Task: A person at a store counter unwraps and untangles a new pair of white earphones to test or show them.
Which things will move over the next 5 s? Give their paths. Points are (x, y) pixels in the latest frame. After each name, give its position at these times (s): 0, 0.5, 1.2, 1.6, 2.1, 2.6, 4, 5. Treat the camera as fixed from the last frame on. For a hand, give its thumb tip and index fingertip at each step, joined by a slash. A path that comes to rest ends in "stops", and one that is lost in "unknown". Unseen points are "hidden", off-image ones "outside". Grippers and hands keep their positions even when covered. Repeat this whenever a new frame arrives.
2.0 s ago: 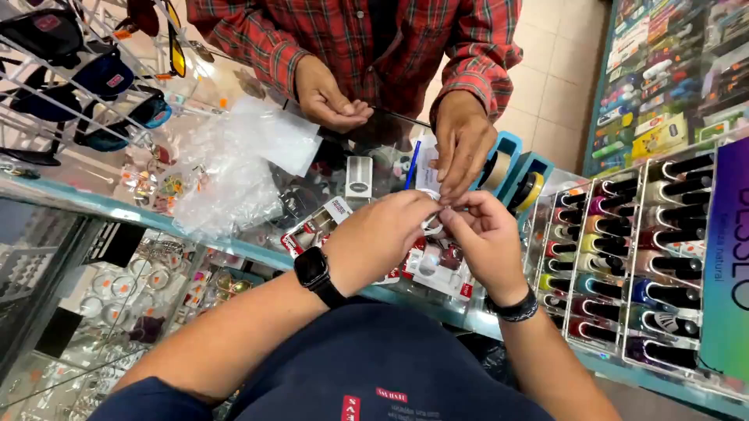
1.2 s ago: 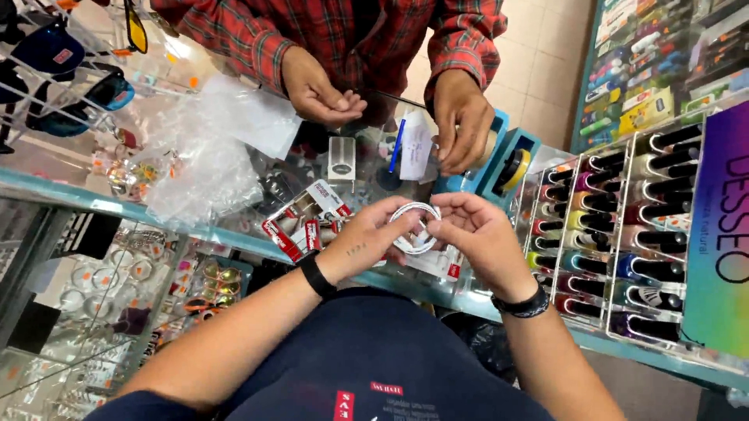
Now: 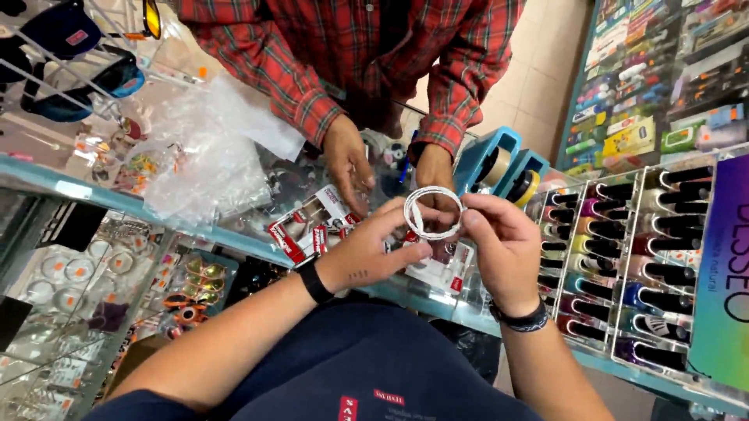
white coiled earphones: (433, 213) (426, 210) (414, 231) (417, 229) (415, 220) (420, 213) (407, 203) (423, 238)
small white portable radio: hidden hidden hidden hidden hidden hidden (334, 209) (364, 200)
left hand: (432, 248)/(446, 211) (418, 216)/(427, 211) (394, 255)/(399, 258) (376, 251)/(388, 232) (346, 201)/(337, 163) (376, 194)/(349, 165) (332, 215)/(351, 196) (354, 218)/(374, 181)
right hand: (470, 216)/(469, 198) (447, 216)/(458, 191) (432, 217)/(440, 199) (436, 211)/(437, 197) (437, 204)/(445, 194) (436, 206)/(444, 193) (420, 204)/(415, 191) (415, 233)/(412, 219)

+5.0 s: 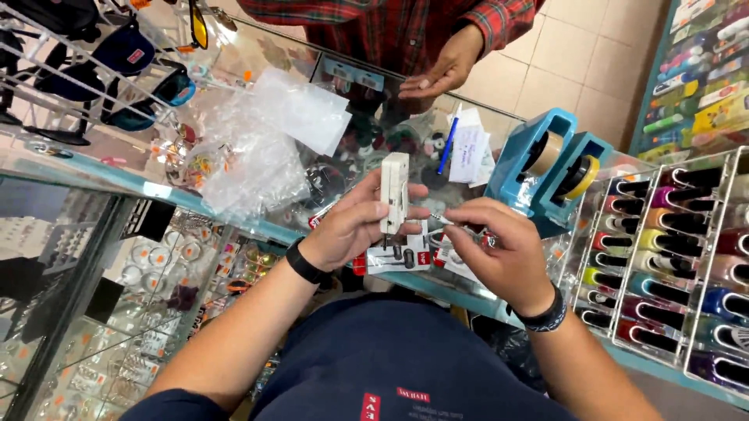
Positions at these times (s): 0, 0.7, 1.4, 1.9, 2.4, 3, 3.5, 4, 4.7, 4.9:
white coiled earphones: (459, 232) (450, 232) (451, 236) (447, 220) (445, 205) (442, 178) (449, 184) stops
small white portable radio: (394, 193) (401, 191) (406, 199) (393, 176) (398, 160) (395, 157) stops
opened red and white earphone packet: (456, 260) (456, 260) (456, 260) (456, 260) (456, 260) (456, 260) (454, 244) (467, 267) (471, 252) (455, 252)
sealed red and white earphone packet: (396, 250) (396, 250) (396, 250) (396, 250) (396, 250) (396, 250) (396, 250) (396, 250) (402, 235) (407, 236)
sealed red and white earphone packet: (331, 218) (331, 218) (331, 218) (331, 218) (331, 218) (331, 218) (331, 218) (379, 189) (388, 218) (390, 219)
left hand: (384, 211)/(406, 173) (408, 210)/(401, 170) (400, 208)/(400, 182) (395, 181)/(388, 168) (399, 167)/(385, 151) (392, 161)/(380, 148) (377, 177)/(367, 153) (395, 257)/(375, 195) (390, 218)/(385, 215) (389, 217)/(388, 212)
right hand: (447, 226)/(443, 212) (438, 227)/(431, 212) (438, 227)/(428, 214) (442, 211)/(434, 199) (442, 189)/(435, 180) (437, 185)/(434, 172) (449, 263)/(482, 235) (476, 271)/(486, 260) (483, 250)/(480, 233) (465, 245)/(462, 226)

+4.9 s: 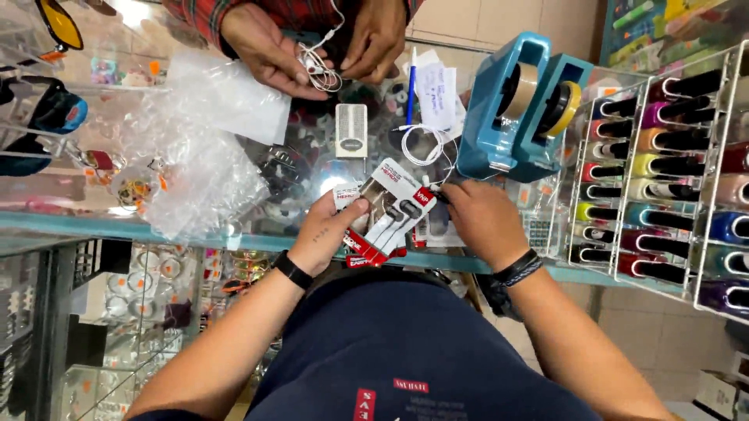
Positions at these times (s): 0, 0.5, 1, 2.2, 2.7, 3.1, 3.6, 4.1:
white coiled earphones: (423, 144) (423, 144) (423, 144) (423, 144) (423, 144) (423, 144) (418, 151) (485, 191)
opened red and white earphone packet: (442, 225) (461, 219) (485, 211) stops
sealed red and white earphone packet: (389, 212) (428, 216) (501, 224) (509, 221) (536, 227) stops
sealed red and white earphone packet: (360, 222) (409, 219) (422, 207) (463, 225) (490, 238) (476, 234) stops
left hand: (364, 199)/(362, 191) (405, 199)/(403, 191) (399, 172)/(398, 160) (435, 227)/(433, 195) (467, 250)/(461, 211) (448, 221)/(449, 198) (415, 138)/(413, 133) (467, 188)/(466, 180)
right hand: (451, 208)/(444, 188) (460, 211)/(453, 209) (545, 226)/(531, 225) (526, 257)/(555, 245) (521, 321)/(554, 288) (503, 362)/(503, 332) (494, 322)/(493, 303) (480, 218)/(512, 172)

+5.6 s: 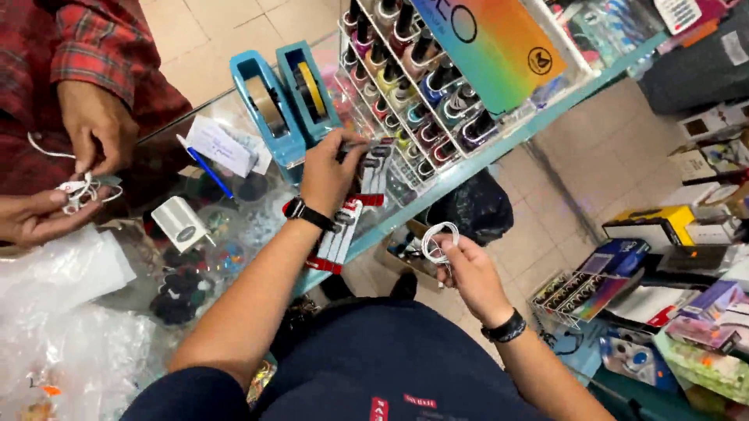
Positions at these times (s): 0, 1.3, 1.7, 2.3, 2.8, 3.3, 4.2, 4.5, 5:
white coiled earphones: (440, 242) (426, 254) (378, 277) (397, 268) (333, 275) (372, 240) (406, 231) (417, 235) (388, 227)
opened red and white earphone packet: (298, 205) (298, 205) (298, 205) (298, 205) (298, 205) (341, 210) (365, 206) (372, 206) (362, 239)
sealed red and white earphone packet: (372, 173) (347, 182) (358, 236) (388, 226) (317, 226) (280, 247) (259, 244) stops
sealed red and white earphone packet: (335, 234) (335, 234) (335, 234) (333, 214) (299, 240) (278, 251) hidden hidden hidden
left hand: (371, 148)/(365, 143) (316, 169)/(306, 160) (348, 230)/(337, 211) (326, 236)/(304, 210) (309, 238)/(299, 225) (266, 250)/(246, 220) (369, 206)/(368, 193) (366, 213)/(355, 200) (370, 253)/(353, 217)
right hand: (446, 243)/(431, 239) (422, 243)/(408, 229) (362, 263)/(355, 251) (395, 238)/(394, 247) (321, 244)/(328, 249) (359, 218)/(380, 192) (401, 212)/(402, 206) (408, 215)/(399, 196) (369, 210)/(360, 202)

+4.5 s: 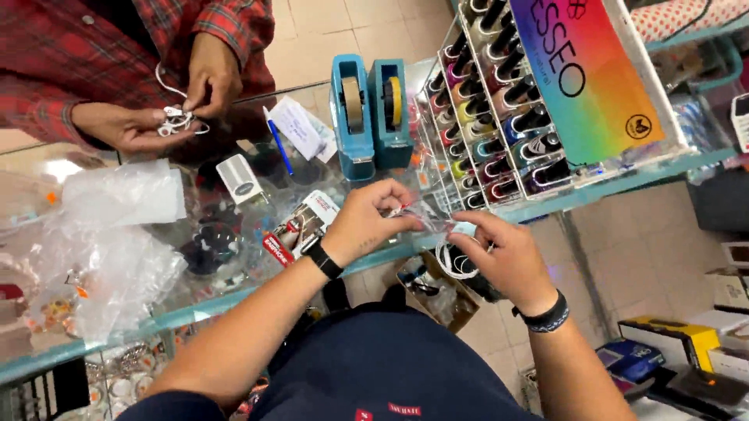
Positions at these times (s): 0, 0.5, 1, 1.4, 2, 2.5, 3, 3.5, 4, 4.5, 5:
white coiled earphones: (459, 257) (445, 236) (426, 234) (405, 239) (399, 215) (402, 194) (404, 180) (402, 190) (377, 171) (371, 185) (375, 194)
opened red and white earphone packet: (424, 219) (410, 243) (391, 243) (383, 239) (376, 220) (379, 202) (383, 199) (386, 209) (382, 220) (368, 232) (368, 235)
left hand: (417, 223)/(410, 208) (414, 259)/(406, 222) (399, 265)/(381, 221) (395, 261)/(377, 209) (380, 241)/(366, 195) (381, 224)/(373, 175) (386, 219)/(380, 165) (382, 222)/(380, 162) (389, 220)/(383, 156) (374, 228)/(371, 169) (368, 239)/(370, 180)
right hand: (455, 237)/(452, 217) (432, 217)/(426, 207) (416, 220)/(407, 217) (405, 232)/(396, 239) (386, 216)/(381, 221) (390, 187)/(384, 184) (390, 158)/(373, 164) (389, 170)/(374, 175) (352, 176)/(346, 170) (364, 193)/(353, 176) (367, 210)/(360, 193)

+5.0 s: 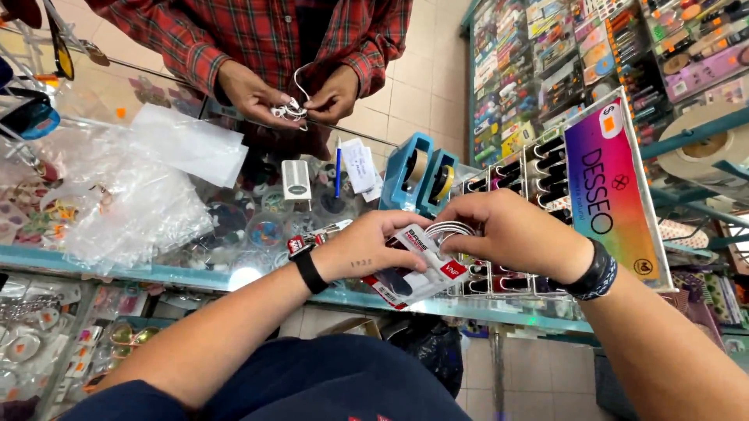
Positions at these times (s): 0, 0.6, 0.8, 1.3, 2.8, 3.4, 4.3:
white coiled earphones: (449, 236) (441, 261) (439, 269) (432, 290) (414, 226) hidden hidden
opened red and white earphone packet: (414, 268) (413, 279) (410, 298) (410, 323) (394, 251) (385, 242) (349, 277)
left hand: (427, 268)/(439, 226) (428, 273)/(438, 234) (426, 280)/(439, 252) (418, 282)/(408, 290) (403, 213)/(403, 207) (394, 206)/(396, 200) (349, 285)/(352, 254)
right hand: (440, 245)/(435, 231) (430, 248)/(425, 239) (432, 263)/(419, 248) (422, 298)/(416, 296) (432, 230)/(424, 212) (411, 221)/(400, 209) (370, 265)/(369, 262)

